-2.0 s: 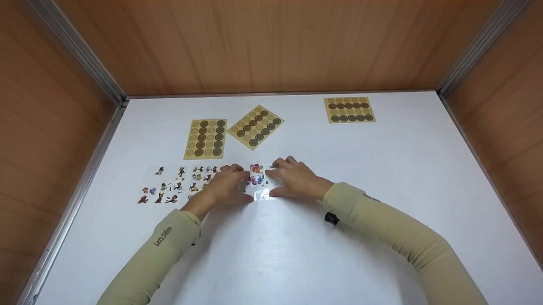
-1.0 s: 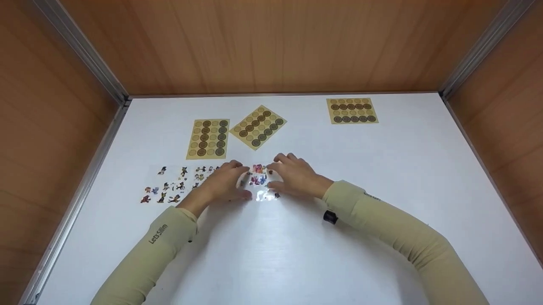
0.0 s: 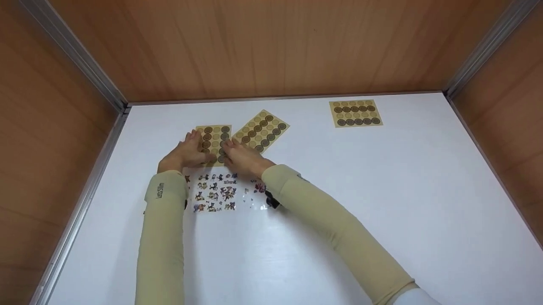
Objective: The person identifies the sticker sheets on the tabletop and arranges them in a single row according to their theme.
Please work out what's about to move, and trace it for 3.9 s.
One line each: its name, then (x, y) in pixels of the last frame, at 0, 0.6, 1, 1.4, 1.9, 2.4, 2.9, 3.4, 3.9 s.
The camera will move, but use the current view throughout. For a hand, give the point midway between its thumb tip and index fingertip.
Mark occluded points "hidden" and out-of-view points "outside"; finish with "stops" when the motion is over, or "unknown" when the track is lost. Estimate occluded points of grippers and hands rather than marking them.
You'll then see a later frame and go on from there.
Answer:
tan sheet of round stickers: (212, 146) (211, 145) (211, 145) (212, 144) (213, 143) (209, 146) (210, 141) (210, 138) (231, 119)
left hand: (204, 142) (205, 149) (207, 151) (207, 150) (207, 149) (195, 138) (193, 136) (195, 134) (215, 119)

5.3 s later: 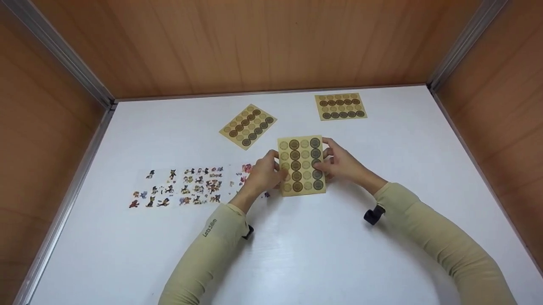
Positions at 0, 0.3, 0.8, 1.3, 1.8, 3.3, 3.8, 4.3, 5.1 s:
left hand: (281, 165) (279, 169) (278, 166) (276, 168) (278, 174) (290, 185) (261, 144) (225, 128) (225, 128)
right hand: (311, 153) (313, 155) (313, 158) (311, 161) (310, 164) (309, 180) (296, 153) (263, 126) (247, 129)

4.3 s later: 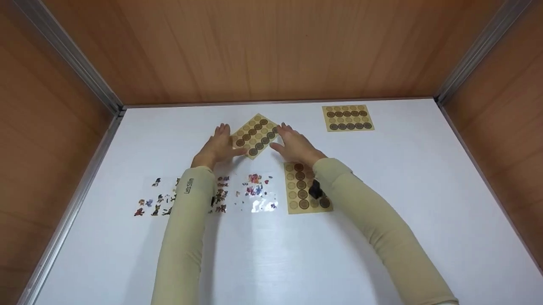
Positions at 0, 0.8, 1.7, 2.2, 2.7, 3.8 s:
tan sheet of round stickers: (256, 136) (254, 136) (254, 136) (253, 138) (252, 138) (251, 125)
left hand: (233, 137) (232, 137) (236, 140) (236, 139) (233, 131) (239, 122)
right hand: (270, 136) (255, 139) unknown

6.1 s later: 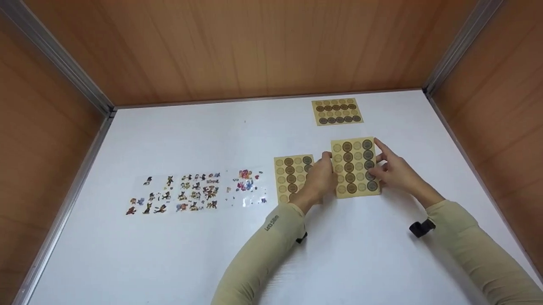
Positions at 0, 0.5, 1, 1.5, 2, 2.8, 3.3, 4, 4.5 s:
tan sheet of round stickers: (356, 167) (351, 168) (350, 170) (349, 171) stops
left hand: (329, 164) (326, 166) (326, 168) (327, 181) (327, 186) (329, 186) (328, 186) (328, 165) (325, 126)
right hand: (369, 155) (364, 158) (360, 162) (359, 167) (356, 170) (356, 173) (356, 173) (357, 155) (357, 119)

